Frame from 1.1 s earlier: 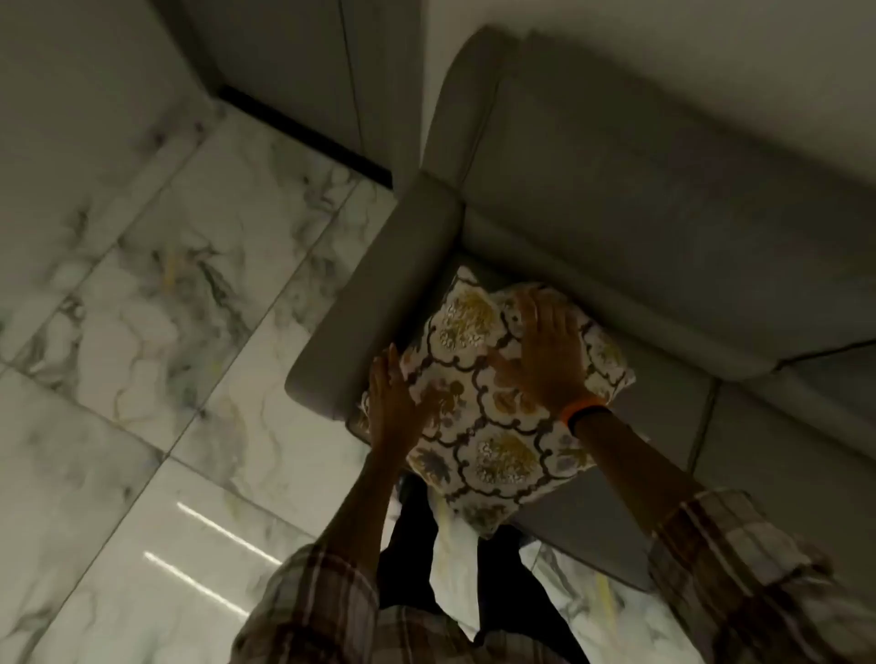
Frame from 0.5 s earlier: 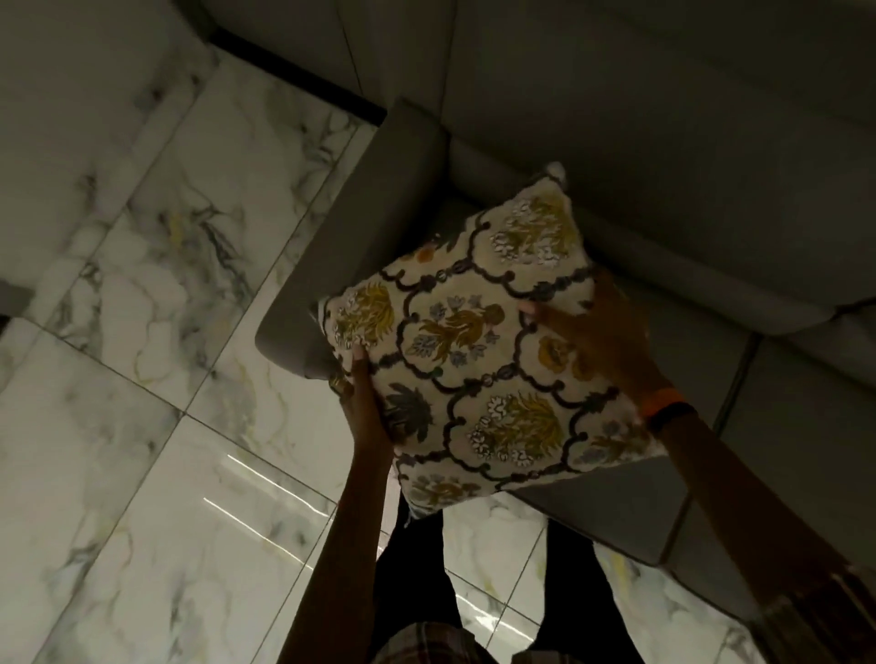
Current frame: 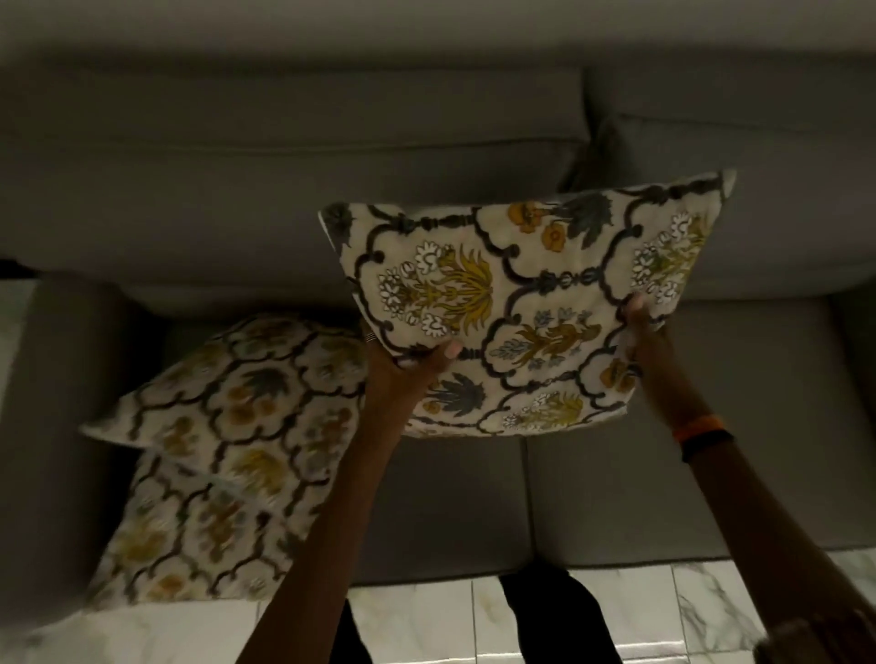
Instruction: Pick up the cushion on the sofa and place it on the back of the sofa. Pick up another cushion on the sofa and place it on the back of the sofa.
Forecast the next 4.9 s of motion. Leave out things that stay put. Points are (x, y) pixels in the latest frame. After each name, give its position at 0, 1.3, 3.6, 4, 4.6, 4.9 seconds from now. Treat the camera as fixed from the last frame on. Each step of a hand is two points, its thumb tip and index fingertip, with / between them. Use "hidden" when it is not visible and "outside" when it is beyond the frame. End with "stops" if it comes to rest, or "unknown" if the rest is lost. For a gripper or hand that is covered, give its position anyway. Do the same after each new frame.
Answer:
floral patterned cushion: (527, 308) (560, 318) (560, 318) (560, 318) (522, 304) (524, 303)
floral patterned cushion: (253, 411) (268, 402) hidden (765, 339) stops
left hand: (466, 341)/(394, 293) (338, 397)/(295, 369) unknown
right hand: (625, 297)/(610, 286) (424, 418)/(437, 409) unknown

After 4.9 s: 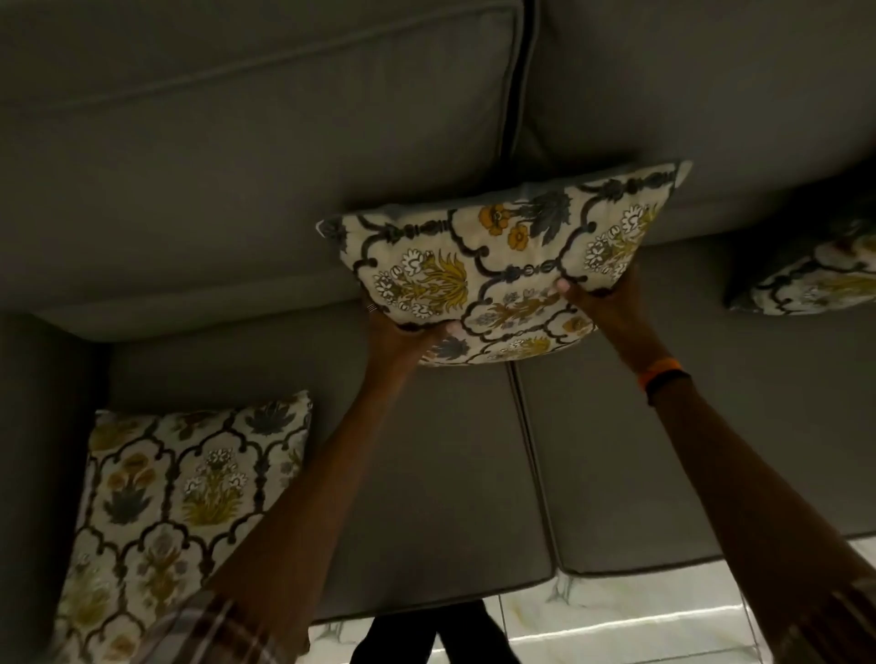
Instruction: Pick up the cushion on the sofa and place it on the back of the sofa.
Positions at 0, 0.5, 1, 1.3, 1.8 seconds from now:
floral patterned cushion: (504, 267) (541, 285) stops
floral patterned cushion: (175, 520) (175, 520) (158, 534) (81, 435) (82, 346)
left hand: (459, 326)/(410, 287) (354, 439)/(306, 387) (113, 505)/(80, 491) (45, 477)/(36, 438) (65, 413)/(33, 370)
right hand: (554, 288)/(587, 248) (430, 438)/(460, 406) (200, 514)/(265, 466) (139, 466)/(194, 396) (131, 384)/(212, 327)

